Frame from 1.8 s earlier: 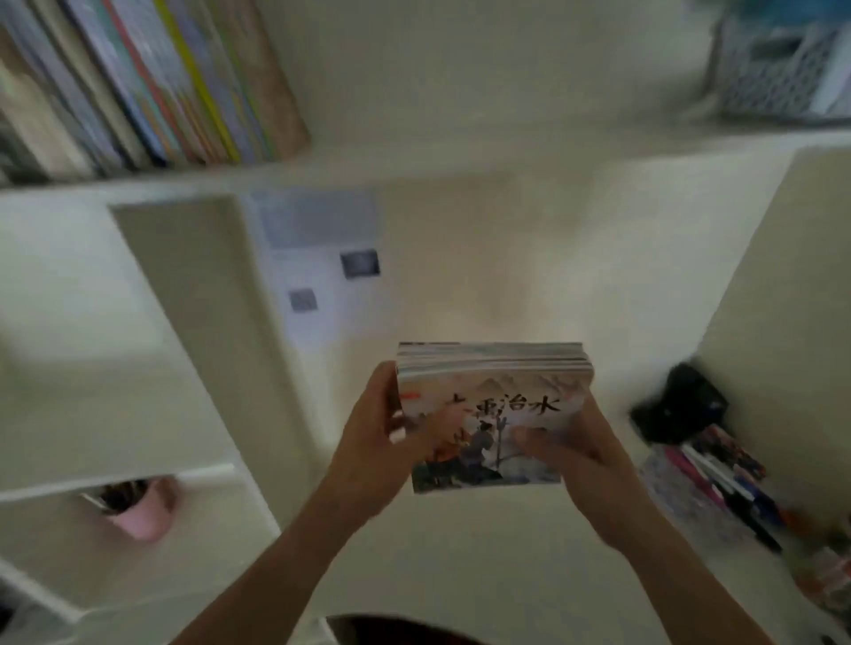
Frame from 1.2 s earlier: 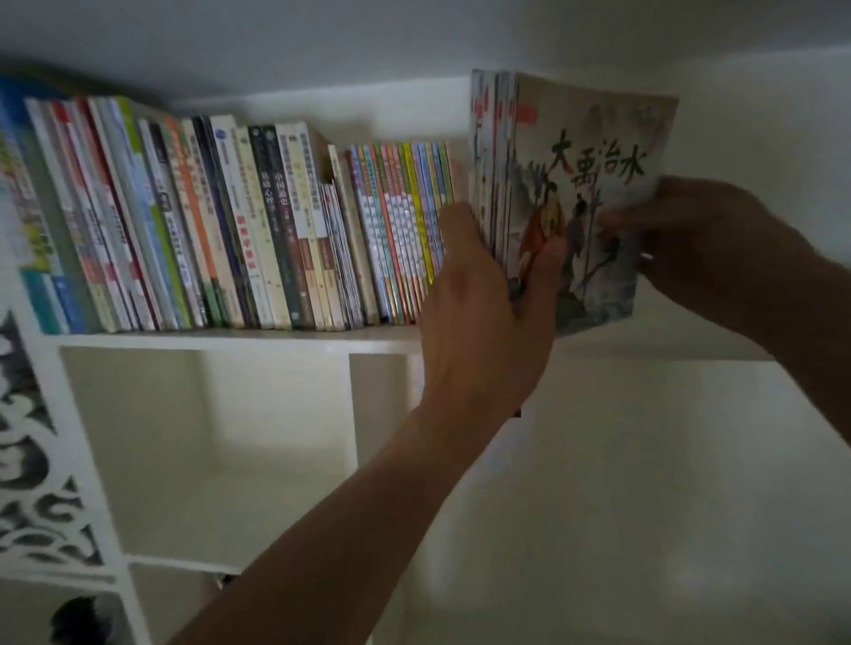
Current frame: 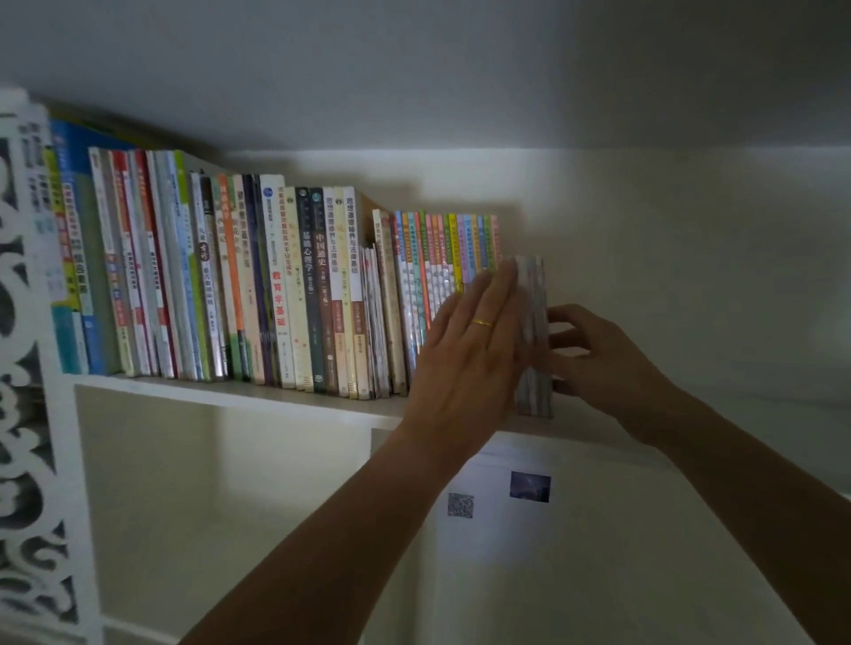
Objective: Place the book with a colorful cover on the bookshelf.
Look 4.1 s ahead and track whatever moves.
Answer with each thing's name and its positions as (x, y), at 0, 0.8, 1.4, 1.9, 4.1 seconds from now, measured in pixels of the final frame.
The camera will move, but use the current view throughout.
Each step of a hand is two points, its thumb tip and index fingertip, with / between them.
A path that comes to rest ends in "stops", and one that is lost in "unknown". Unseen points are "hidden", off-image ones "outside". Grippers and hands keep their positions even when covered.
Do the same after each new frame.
thick stack of picture books with grey illustrated cover (大禹治水): (532, 336) (501, 331) (523, 320) stops
thin stack of picture books with colorful red-robed figure cover (高山流水): (375, 322) (375, 322) (370, 318) (366, 314) (276, 413)
left hand: (520, 346)/(511, 285) (377, 305)/(343, 243) (378, 278)/(359, 219) (402, 301)/(364, 225) (229, 366)/(202, 340)
right hand: (514, 344)/(526, 322) (491, 359)/(545, 324) (388, 228)/(359, 199) (400, 236)/(380, 215) (522, 300)/(534, 325)

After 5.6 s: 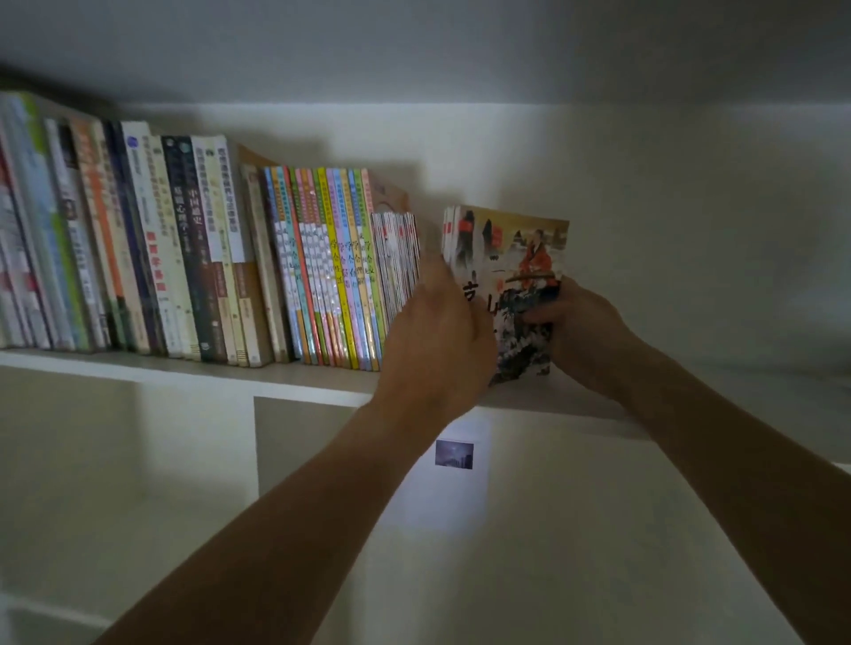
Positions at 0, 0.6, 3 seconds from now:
thin stack of picture books with colorful red-robed figure cover (高山流水): (508, 293) (439, 305) hidden
left hand: (472, 297)/(457, 279) (451, 294)/(386, 226) unknown
right hand: (517, 323)/(518, 297) (449, 306)/(461, 300) unknown

